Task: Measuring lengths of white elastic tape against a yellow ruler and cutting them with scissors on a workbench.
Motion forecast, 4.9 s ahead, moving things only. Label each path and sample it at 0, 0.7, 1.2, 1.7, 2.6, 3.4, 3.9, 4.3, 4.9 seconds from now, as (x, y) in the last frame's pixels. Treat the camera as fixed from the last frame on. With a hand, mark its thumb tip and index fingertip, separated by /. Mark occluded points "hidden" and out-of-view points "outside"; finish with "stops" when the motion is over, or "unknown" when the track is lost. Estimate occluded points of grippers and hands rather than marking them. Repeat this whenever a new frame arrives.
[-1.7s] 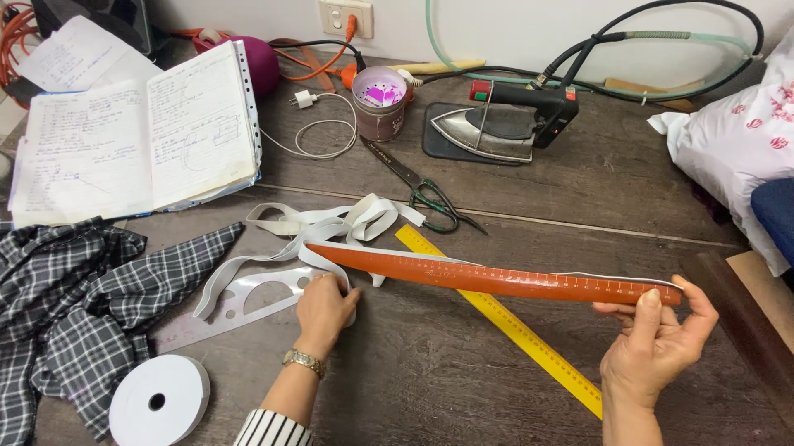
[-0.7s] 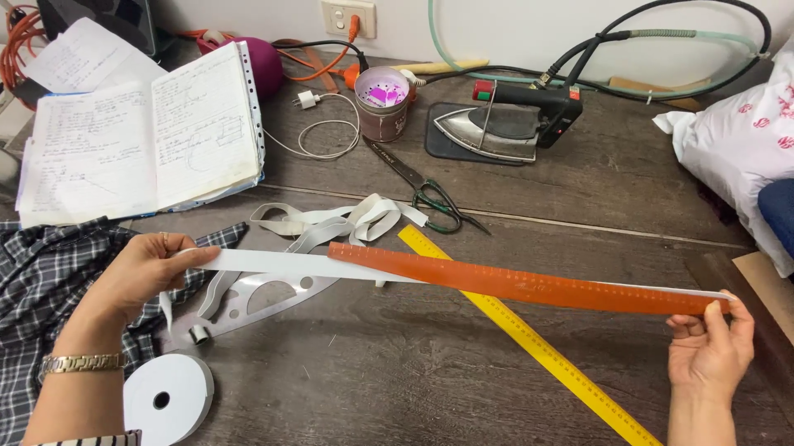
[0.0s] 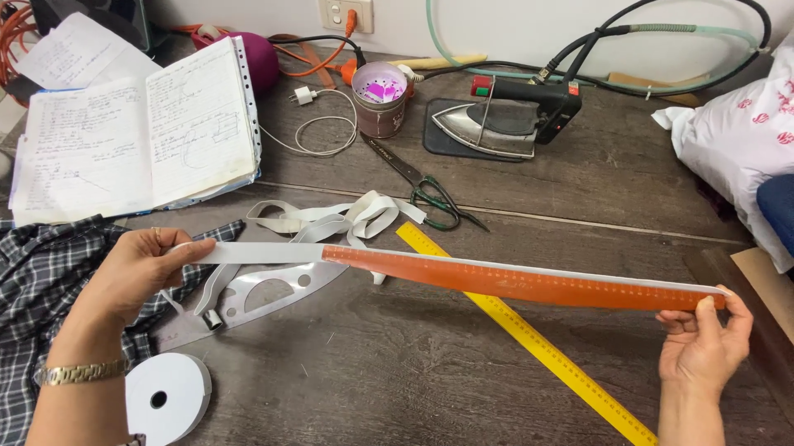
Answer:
curved orange ruler: (521, 284) (480, 279) (460, 294) (458, 300) (461, 304) (456, 307) (457, 307) (456, 307) (544, 264)
long white elastic strip: (335, 250) (338, 248) (311, 271) (309, 283) (312, 289) (309, 291) (310, 293) (309, 293) (416, 303)
left hand: (217, 246)/(184, 267) (401, 276)/(398, 284) (426, 287)/(415, 296) (430, 302)/(425, 304) (428, 307)/(424, 308) (428, 308)/(423, 311) (428, 311)/(424, 312) (428, 311)/(424, 312) (385, 308)/(384, 312)
right hand: (703, 297)/(721, 292) (656, 304)/(682, 293) (635, 305)/(659, 292) (626, 306)/(647, 292) (620, 309)/(640, 295) (617, 312)/(638, 298) (619, 312)/(638, 297) (619, 312)/(638, 297) (703, 333)/(716, 330)

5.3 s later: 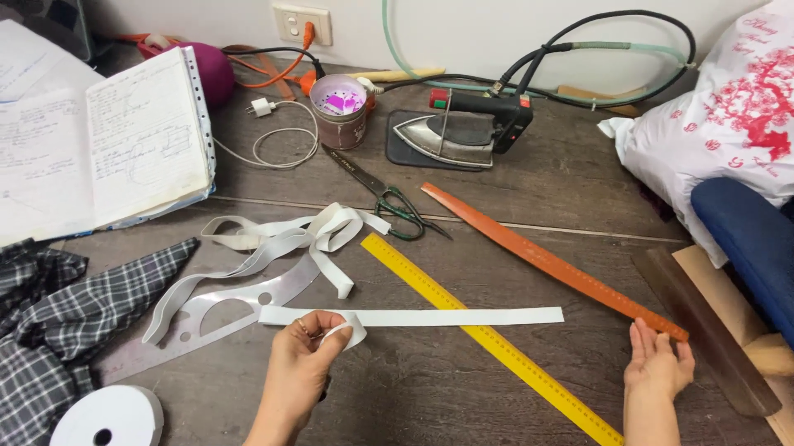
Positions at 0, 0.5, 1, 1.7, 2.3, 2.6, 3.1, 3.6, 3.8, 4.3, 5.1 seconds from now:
curved orange ruler: (552, 264) (456, 280) stops
long white elastic strip: (378, 317) (334, 325) (337, 342) (359, 368) (388, 358) (389, 351) (383, 338) (351, 349) (335, 352) (337, 349) (344, 340)
green-handled scissors: (382, 193) (382, 193) (382, 193) (382, 193) (382, 193) (382, 193) (378, 195) (394, 198) (423, 228) (384, 410) (376, 419)
small white elastic coil with black core: hidden hidden hidden hidden hidden hidden hidden outside outside outside (275, 444)
left hand: (348, 328)/(349, 332) (358, 345)/(357, 347) (374, 406)/(383, 400) outside (409, 435)/outside (405, 435)/outside outside outside outside (245, 425)/(269, 427) (276, 402)/(296, 419)
right hand: (665, 336)/(677, 342) (383, 353)/(373, 340) (389, 404)/(379, 395) (421, 437)/(422, 442) (413, 415)/(413, 419) (405, 415)/(411, 421) (410, 221)/(407, 203) (428, 220)/(417, 190) (432, 262)/(420, 231) (412, 395)/(409, 432) (410, 404)/outside

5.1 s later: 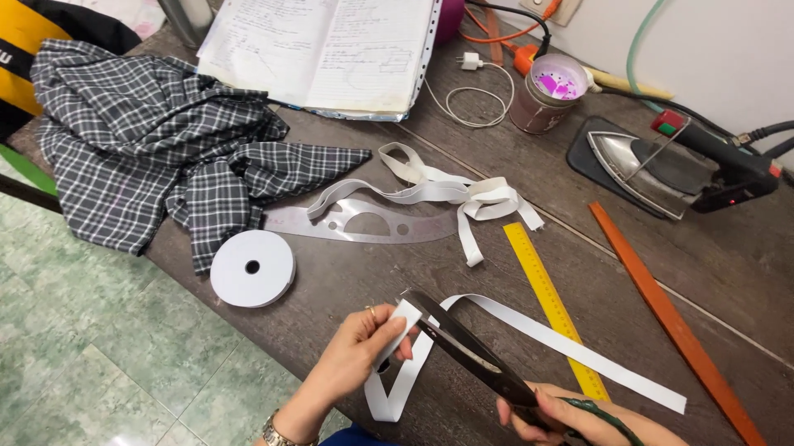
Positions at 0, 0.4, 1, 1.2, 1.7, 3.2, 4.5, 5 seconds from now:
long white elastic strip: (484, 302) (487, 300) (484, 299) (482, 298) (494, 300) (512, 310) stops
green-handled scissors: (511, 387) (508, 376) (507, 379) (546, 339) (597, 262) stops
small white elastic coil with black core: (387, 351) (396, 350) (394, 349) (390, 353) (426, 326) (463, 325) (477, 335) (481, 340)
left hand: (403, 318)/(411, 342) (411, 318)/(413, 355) (411, 319)/(416, 347) (403, 322)/(413, 343) (433, 297)/(438, 316) (459, 301)/(464, 321) (478, 344)/(481, 328) (471, 330)/(476, 327)
right hand: (533, 394)/(496, 427) (535, 386)/(498, 418) (529, 387)/(515, 421) (546, 348)/(540, 372) (586, 287)/(604, 262) (473, 347)/(476, 334) (485, 341)/(477, 327) (488, 345)/(480, 323)

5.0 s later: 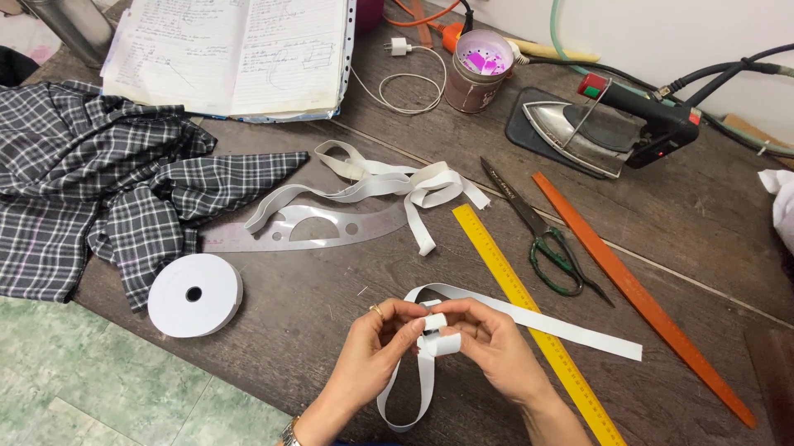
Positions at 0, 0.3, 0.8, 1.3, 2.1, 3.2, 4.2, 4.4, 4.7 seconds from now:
long white elastic strip: (457, 292) (457, 292) (458, 291) (456, 292) (457, 288) (448, 287) (445, 314) (579, 277) outside
small white elastic coil with black core: (434, 330) (433, 330) (432, 328) (433, 327) (427, 324) (404, 316) (335, 352) (329, 351) (336, 340)
left hand: (422, 322)/(428, 318) (426, 326)/(428, 318) (427, 331)/(426, 318) (430, 336)/(427, 316) (425, 331)/(422, 317) (408, 320)/(411, 304) (349, 323)/(359, 338) (340, 321)/(351, 339) (340, 314)/(360, 328)
right hand: (442, 333)/(433, 313) (440, 335)/(434, 314) (445, 330)/(435, 310) (438, 334)/(433, 315) (432, 319)/(427, 308) (437, 321)/(426, 311) (482, 311)/(475, 309) (650, 291)/(637, 284) outside

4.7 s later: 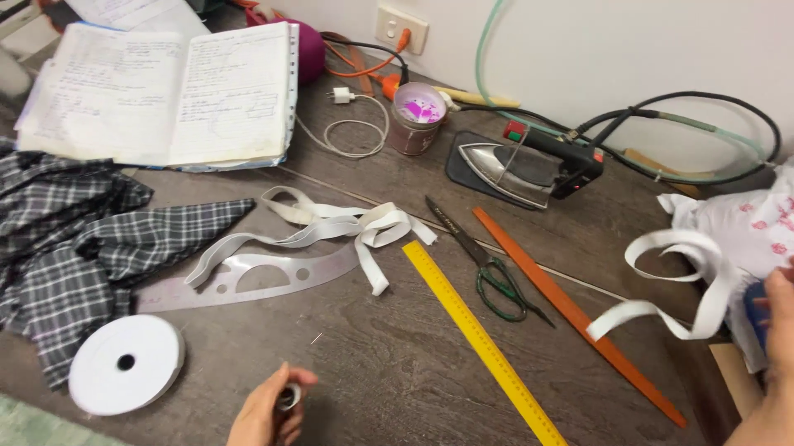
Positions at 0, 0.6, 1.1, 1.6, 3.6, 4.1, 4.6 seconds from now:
small white elastic coil with black core: (289, 396) outside outside outside hidden hidden hidden
left hand: (292, 369)/(314, 380) outside/(265, 402) outside outside outside unknown
right hand: (753, 277)/(757, 267) outside outside outside outside outside (175, 376)/(171, 379)

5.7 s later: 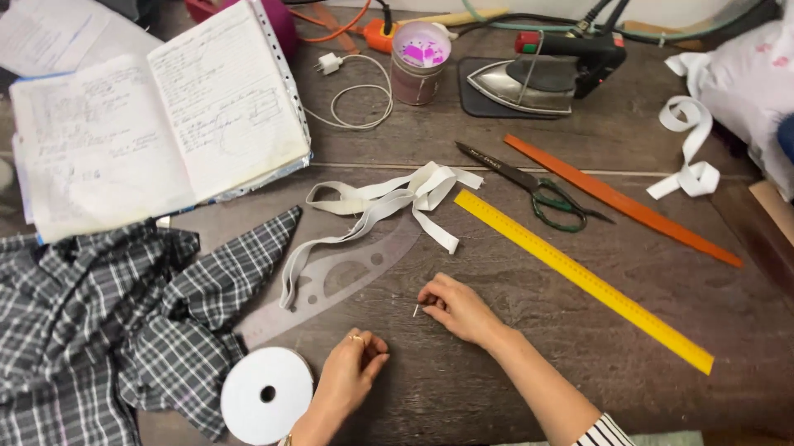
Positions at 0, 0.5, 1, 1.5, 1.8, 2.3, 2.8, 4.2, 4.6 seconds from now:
small metal pin: (416, 310) hidden hidden hidden (412, 346) (411, 339) stops
left hand: (384, 357)/(380, 358) (399, 351)/(396, 340) (398, 340)/(391, 344) (392, 337)/(389, 334) (398, 340)/(403, 335) (400, 337)/(404, 336) (408, 339)/(410, 335) (403, 336)/(401, 334) (401, 337)/(402, 339)
right hand: (425, 310)/(422, 306) (419, 313)/(418, 309) (422, 311)/(423, 310) (421, 325)/(424, 326) (415, 337)/(419, 336) (417, 341)/(415, 339) (411, 345)/(418, 339) (410, 339)/(406, 340) (410, 337)/(410, 342)

